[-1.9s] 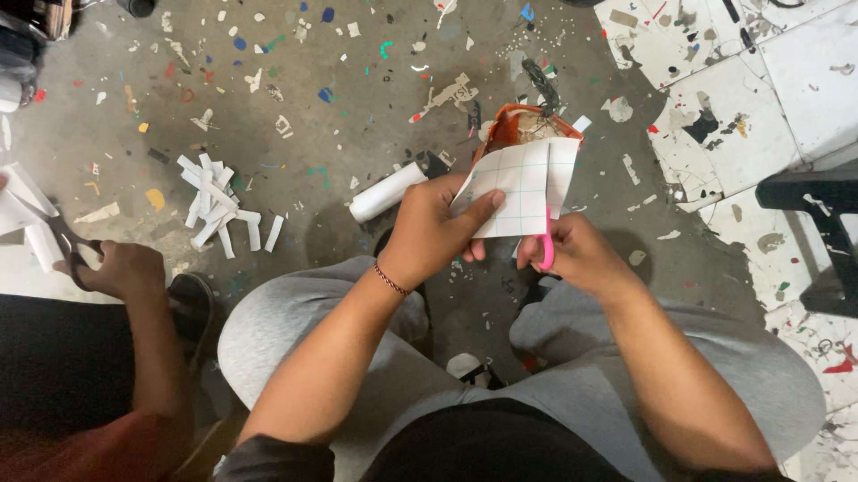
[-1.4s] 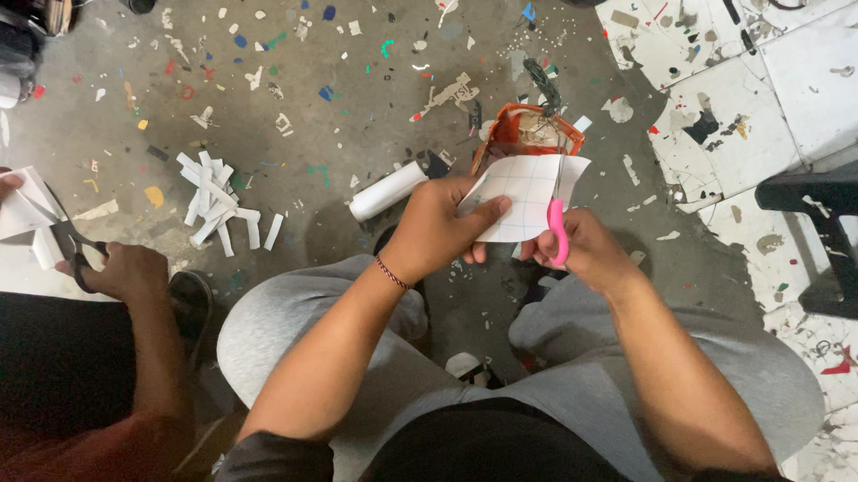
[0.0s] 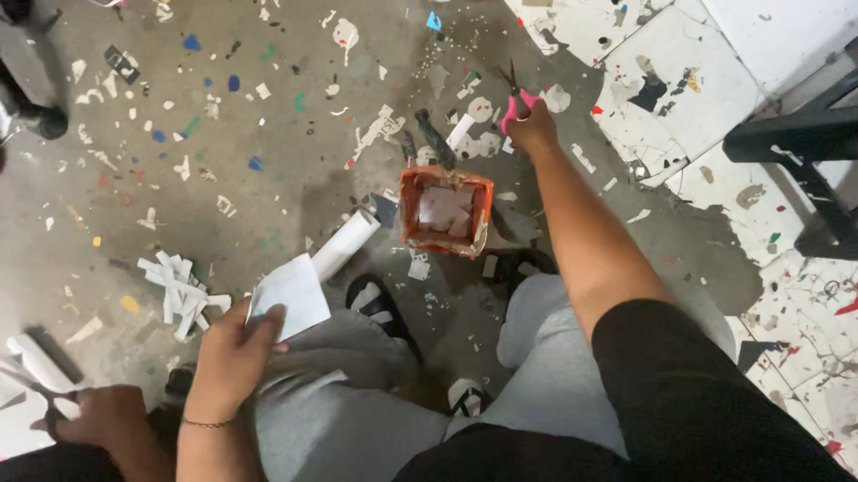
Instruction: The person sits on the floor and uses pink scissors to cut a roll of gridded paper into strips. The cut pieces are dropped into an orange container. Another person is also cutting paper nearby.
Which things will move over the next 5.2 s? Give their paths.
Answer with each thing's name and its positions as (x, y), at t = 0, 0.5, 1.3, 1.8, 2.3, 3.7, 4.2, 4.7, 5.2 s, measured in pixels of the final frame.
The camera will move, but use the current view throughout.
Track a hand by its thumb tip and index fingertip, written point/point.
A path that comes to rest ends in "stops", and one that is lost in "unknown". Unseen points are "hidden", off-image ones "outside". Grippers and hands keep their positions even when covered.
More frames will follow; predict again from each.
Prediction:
pink scissors: (517, 99) (475, 112) (532, 80) (414, 207) (443, 274) (466, 386) (467, 384) (468, 387) (473, 383)
small gridded paper sheet: (291, 297) (297, 253) (321, 212) (314, 201) (345, 238) (403, 337) (414, 347) (422, 346) (426, 359)
left hand: (282, 306)/(284, 299) (285, 264)/(293, 268) (309, 220)/(315, 210) (299, 218)/(296, 213) (333, 265)/(341, 249) (406, 371)/(409, 370) (419, 380)/(417, 374) (421, 368)/(421, 375) (431, 386)/(430, 389)
right hand: (504, 112)/(524, 103) (468, 143)/(477, 101) (528, 87)/(546, 67) (415, 211)/(424, 195) (431, 318)/(439, 254) (455, 435)/(463, 431) (454, 422)/(464, 431) (451, 423)/(465, 436) (456, 416)/(470, 426)

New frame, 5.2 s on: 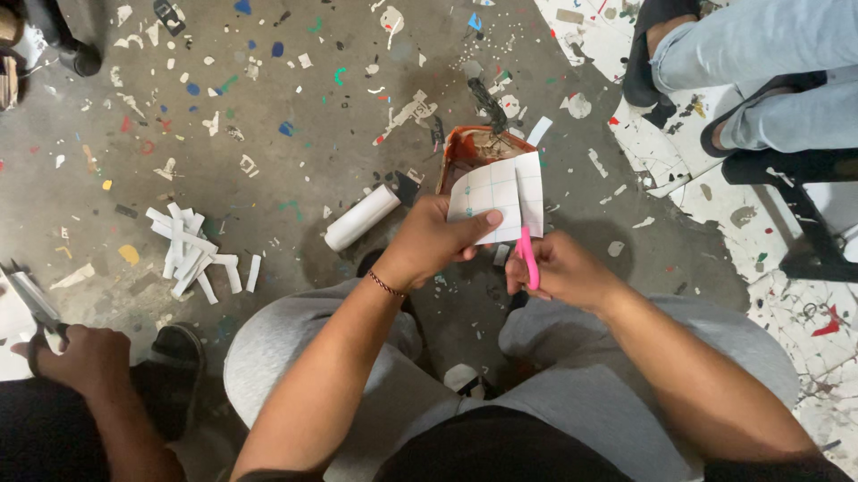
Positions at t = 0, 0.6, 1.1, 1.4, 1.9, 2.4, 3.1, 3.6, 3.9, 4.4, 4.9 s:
pink scissors: (526, 241) (512, 226) (508, 218) (496, 238) (495, 233) (497, 232) (501, 229) (507, 229) (513, 227) (508, 217) (500, 235)
small gridded paper sheet: (493, 198) (480, 204) (459, 169) (460, 165) (471, 171) (473, 176) (479, 188) (487, 197) (488, 203) (481, 197) (453, 155)
left hand: (497, 219)/(491, 231) (484, 223)/(481, 222) (461, 198)/(463, 200) (460, 191)/(461, 193) (469, 200)/(467, 204) (475, 207)/(473, 212) (475, 198)/(475, 218) (487, 210)/(484, 229) (491, 215)/(487, 236) (485, 212)/(484, 228) (449, 178)/(451, 177)
right hand: (508, 267)/(516, 286) (501, 244)/(503, 261) (495, 234)/(502, 262) (484, 258)/(497, 278) (486, 253)/(496, 278) (487, 256)/(500, 279) (490, 252)/(502, 274) (493, 246)/(489, 252) (499, 242)/(495, 259) (498, 230)/(497, 257) (489, 259)/(496, 271)

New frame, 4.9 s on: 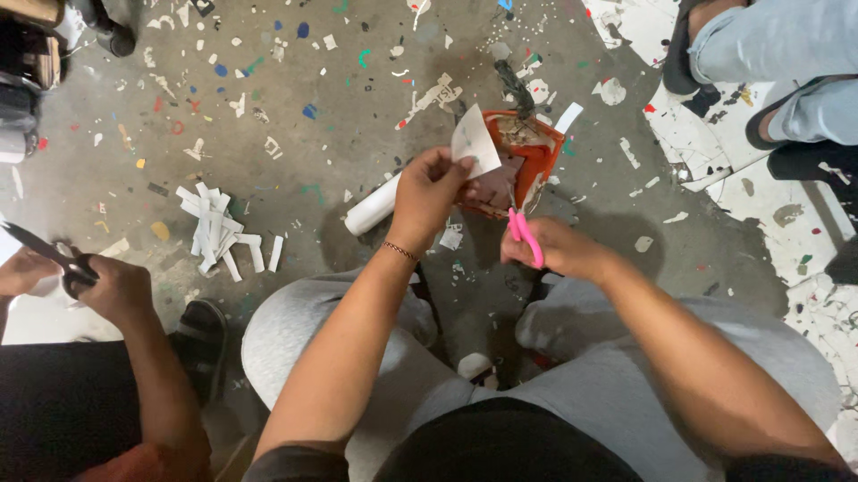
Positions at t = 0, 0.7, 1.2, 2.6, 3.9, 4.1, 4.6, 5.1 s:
pink scissors: (519, 225) (514, 225) (519, 225) (524, 226) (550, 186) (548, 189) (540, 184) (611, 151)
small gridded paper sheet: (473, 142) (501, 154) (510, 165) (510, 184) (491, 178) (501, 174) hidden hidden
roll of gridded paper: (374, 205) (374, 205) (374, 205) (374, 205) (374, 205) (374, 205) (374, 205) (390, 186)
left hand: (469, 165)/(471, 164) (490, 189)/(464, 170) (497, 200)/(470, 178) (509, 191)/(507, 207) (493, 188)/(493, 198) (494, 188)/(488, 182) (430, 150)/(428, 143) (400, 193)/(386, 174)
right hand: (507, 249)/(513, 262) (507, 251)/(511, 268) (508, 251)/(512, 270) (510, 247)/(516, 265) (523, 205)/(516, 204) (518, 208)/(521, 209) (512, 204)/(517, 203) (563, 174)/(547, 171)

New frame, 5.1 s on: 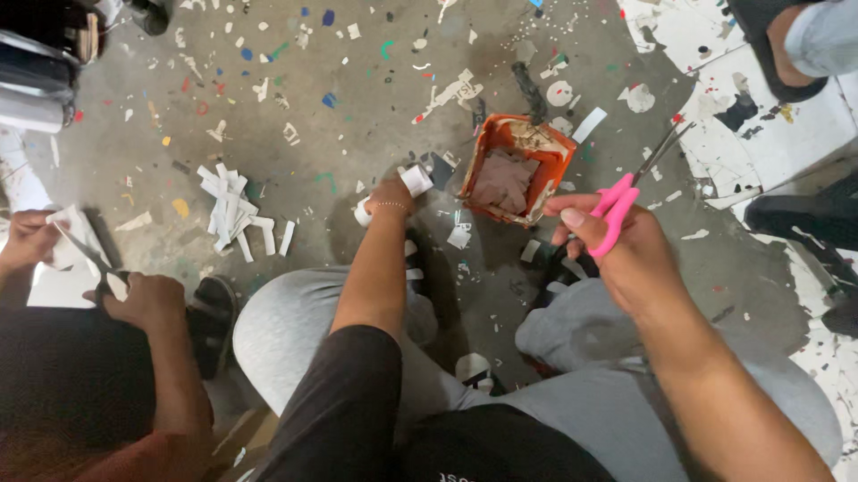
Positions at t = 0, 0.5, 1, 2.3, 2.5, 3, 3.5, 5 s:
pink scissors: (625, 195) (606, 179) (587, 157) (653, 225) (697, 215) (678, 202) (667, 219) (674, 274)
roll of gridded paper: (395, 193) (411, 196) (417, 95) (483, 326) (476, 282) (459, 294) (453, 267) outside
left hand: (407, 195)/(396, 174) (412, 194)/(404, 184) (430, 123)/(394, 112) (530, 244)/(483, 164) (510, 232)/(483, 161) (505, 244)/(486, 174) (500, 230)/(463, 168) (319, 136)/(250, 115)
right hand: (570, 215)/(555, 207) (556, 196)/(547, 193) (539, 182)/(536, 171) (578, 231)/(577, 201) (618, 215)/(616, 208) (605, 210)/(609, 194) (595, 226)/(607, 215) (605, 250)/(612, 207)

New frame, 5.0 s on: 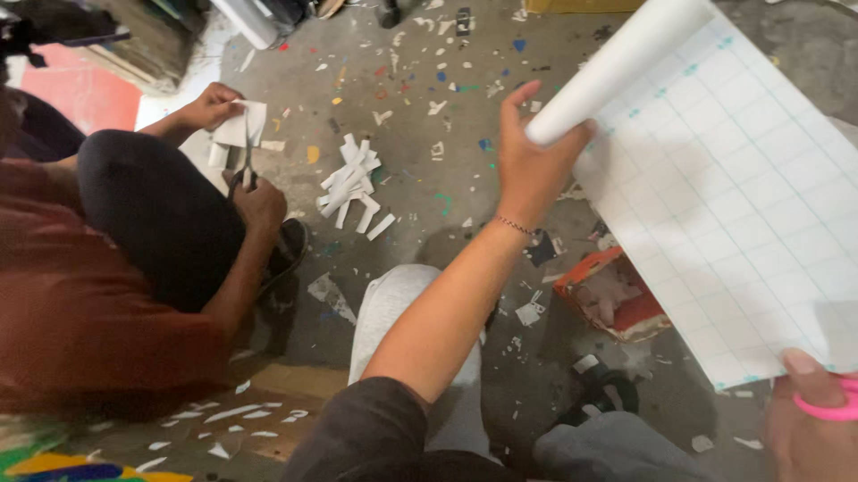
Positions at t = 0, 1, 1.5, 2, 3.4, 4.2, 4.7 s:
pink scissors: (834, 399) (839, 366) (830, 375) (847, 369) outside outside outside
roll of gridded paper: (617, 67) (710, 173) (583, 78) (581, 59) (475, 51) (767, 185) (732, 197)
left hand: (587, 125)/(538, 84) (661, 222)/(654, 201) (564, 111)/(559, 100) (539, 83)/(541, 68) (470, 60)/(466, 47) (465, 62)/(486, 53) (441, 81)/(473, 67)
right hand: (769, 346)/(793, 316) (752, 338)/(761, 333) (750, 357)/(766, 366) (763, 351)/(767, 331) (815, 360)/(818, 349) outside outside

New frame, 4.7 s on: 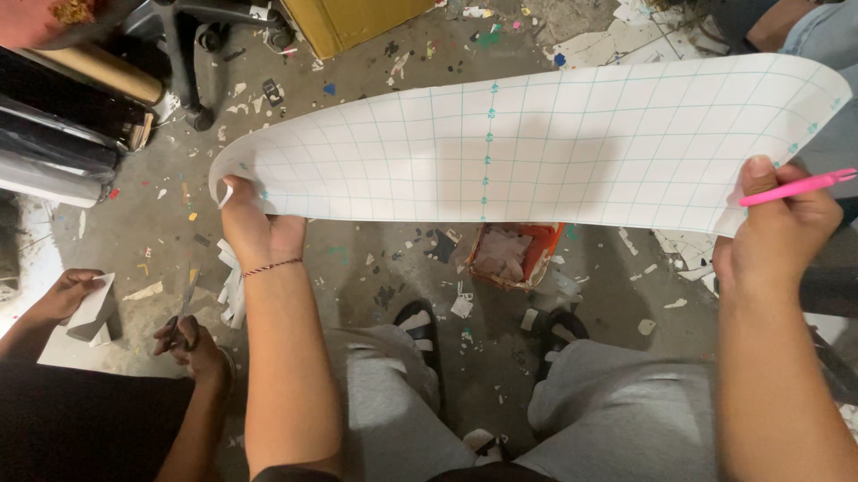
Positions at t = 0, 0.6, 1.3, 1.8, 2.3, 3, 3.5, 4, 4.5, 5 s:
pink scissors: (807, 186) (818, 198) (834, 217) (739, 185) (555, 308) (593, 237) (604, 226) (605, 218) (609, 222) (586, 330)
roll of gridded paper: (503, 150) (509, 140) (574, 243) (484, 239) (472, 243) (505, 273) (485, 270) (494, 276) (484, 221) (470, 229)
left hand: (229, 172)/(253, 146) (243, 165)/(257, 146) (502, 239)/(486, 176) (444, 203)/(438, 177) (441, 193)/(443, 166) (563, 303)/(529, 245) (583, 296)/(569, 234) (580, 290)/(558, 244) (451, 219)/(464, 173) (459, 196)/(428, 159)
right hand: (752, 168)/(759, 182) (775, 165)/(780, 175) (770, 203)/(776, 203) (680, 216)/(674, 191) (545, 351)/(524, 309) (566, 270)/(549, 264) (577, 249)/(578, 257) (589, 241)/(583, 235) (596, 251)/(587, 239) (612, 372)/(594, 357)

